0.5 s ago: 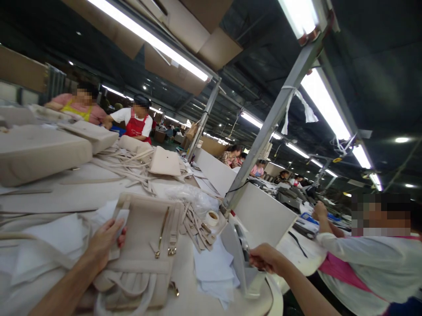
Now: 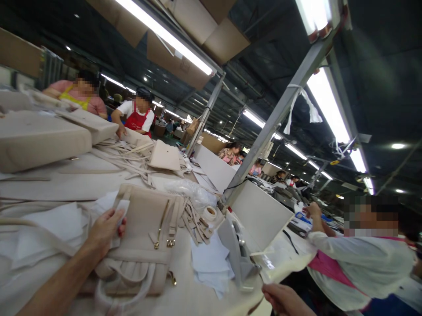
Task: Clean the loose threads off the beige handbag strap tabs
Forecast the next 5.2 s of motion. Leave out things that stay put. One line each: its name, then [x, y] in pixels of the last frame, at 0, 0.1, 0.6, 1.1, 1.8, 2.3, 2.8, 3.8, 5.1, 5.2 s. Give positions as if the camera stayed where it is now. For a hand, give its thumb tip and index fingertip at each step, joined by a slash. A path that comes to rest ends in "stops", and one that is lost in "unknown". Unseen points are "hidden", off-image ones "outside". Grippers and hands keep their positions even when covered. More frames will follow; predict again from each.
beige handbag with strap tabs: [144, 237] [142, 238] [145, 228] [143, 221] [148, 219] [147, 217] [151, 212] [150, 217] stops
folded white paper wrap: [121, 213] [121, 212] [124, 214] [122, 214] [122, 221] [122, 215] [127, 216] [123, 217] [127, 229] [127, 228]
left hand: [132, 210]/[125, 216] [130, 209]/[124, 219] [131, 208]/[127, 219] [126, 204]/[128, 218] [119, 205]/[131, 216] [123, 205]/[127, 221] [133, 207]/[131, 214] [131, 214]/[127, 221] [134, 216]/[133, 220] [134, 214]/[132, 220]

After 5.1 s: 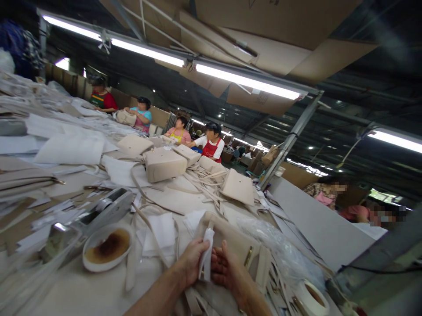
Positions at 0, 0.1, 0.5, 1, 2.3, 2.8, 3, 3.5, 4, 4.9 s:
beige handbag with strap tabs: [232, 255] [232, 255] [229, 266] [232, 253] [231, 260] [233, 255] [233, 256] [235, 255] [229, 262] [230, 264]
left hand: [213, 241]/[211, 245] [213, 239]/[211, 246] [214, 242]/[211, 245] [216, 241]/[212, 243] [210, 238]/[216, 244] [217, 246]/[218, 243] [215, 250]/[214, 251] [216, 246]/[211, 246] [211, 248]/[209, 249] [209, 254]/[207, 258]
right hand: [224, 239]/[209, 252] [219, 251]/[205, 260] [217, 230]/[215, 227] [212, 228]/[210, 231] [213, 252]/[214, 247] [210, 252]/[217, 249] [208, 256]/[209, 259] [215, 254]/[211, 256] [203, 239]/[199, 243] [196, 265]/[197, 248]

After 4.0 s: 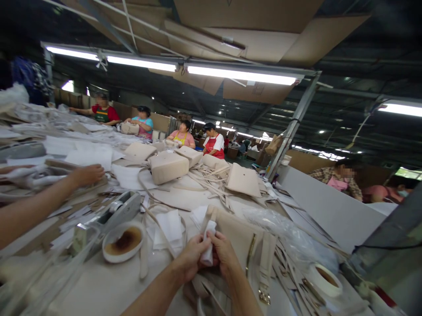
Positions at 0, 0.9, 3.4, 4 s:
beige handbag with strap tabs: [232, 248] [232, 248] [228, 259] [228, 247]
left hand: [214, 236]/[214, 238] [211, 241]/[212, 246] [213, 251]/[211, 254] [217, 252]/[212, 252]
right hand: [206, 229]/[204, 233] [200, 251]/[201, 238] [235, 285]/[238, 297] [213, 251]/[219, 258]

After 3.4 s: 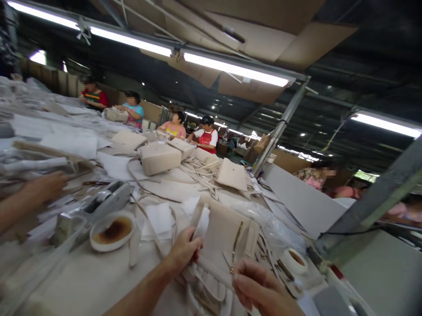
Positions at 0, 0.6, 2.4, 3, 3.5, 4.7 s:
beige handbag with strap tabs: [219, 246] [220, 236] [223, 234] [221, 236] [222, 235] [223, 231]
left hand: [205, 240]/[203, 242] [209, 240]/[204, 240] [205, 248]/[207, 242] [204, 232]/[201, 242] [205, 231]/[207, 239] [205, 239]/[192, 212]
right hand: [227, 268]/[229, 278] [206, 239]/[211, 246] [206, 240]/[205, 248] [206, 240]/[206, 248] [198, 237]/[198, 239] unknown

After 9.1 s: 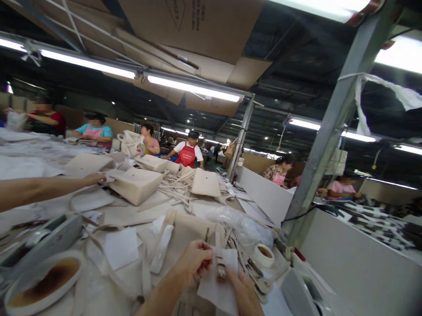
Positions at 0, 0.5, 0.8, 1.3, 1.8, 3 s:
white paper sheet: [219, 283] [222, 288] [223, 291] [216, 266] [216, 267] [212, 273]
left hand: [216, 251]/[210, 253] [221, 275]/[215, 261] [219, 280]/[215, 260] [212, 275]/[217, 264] [209, 241]/[208, 253] [221, 259]/[218, 260]

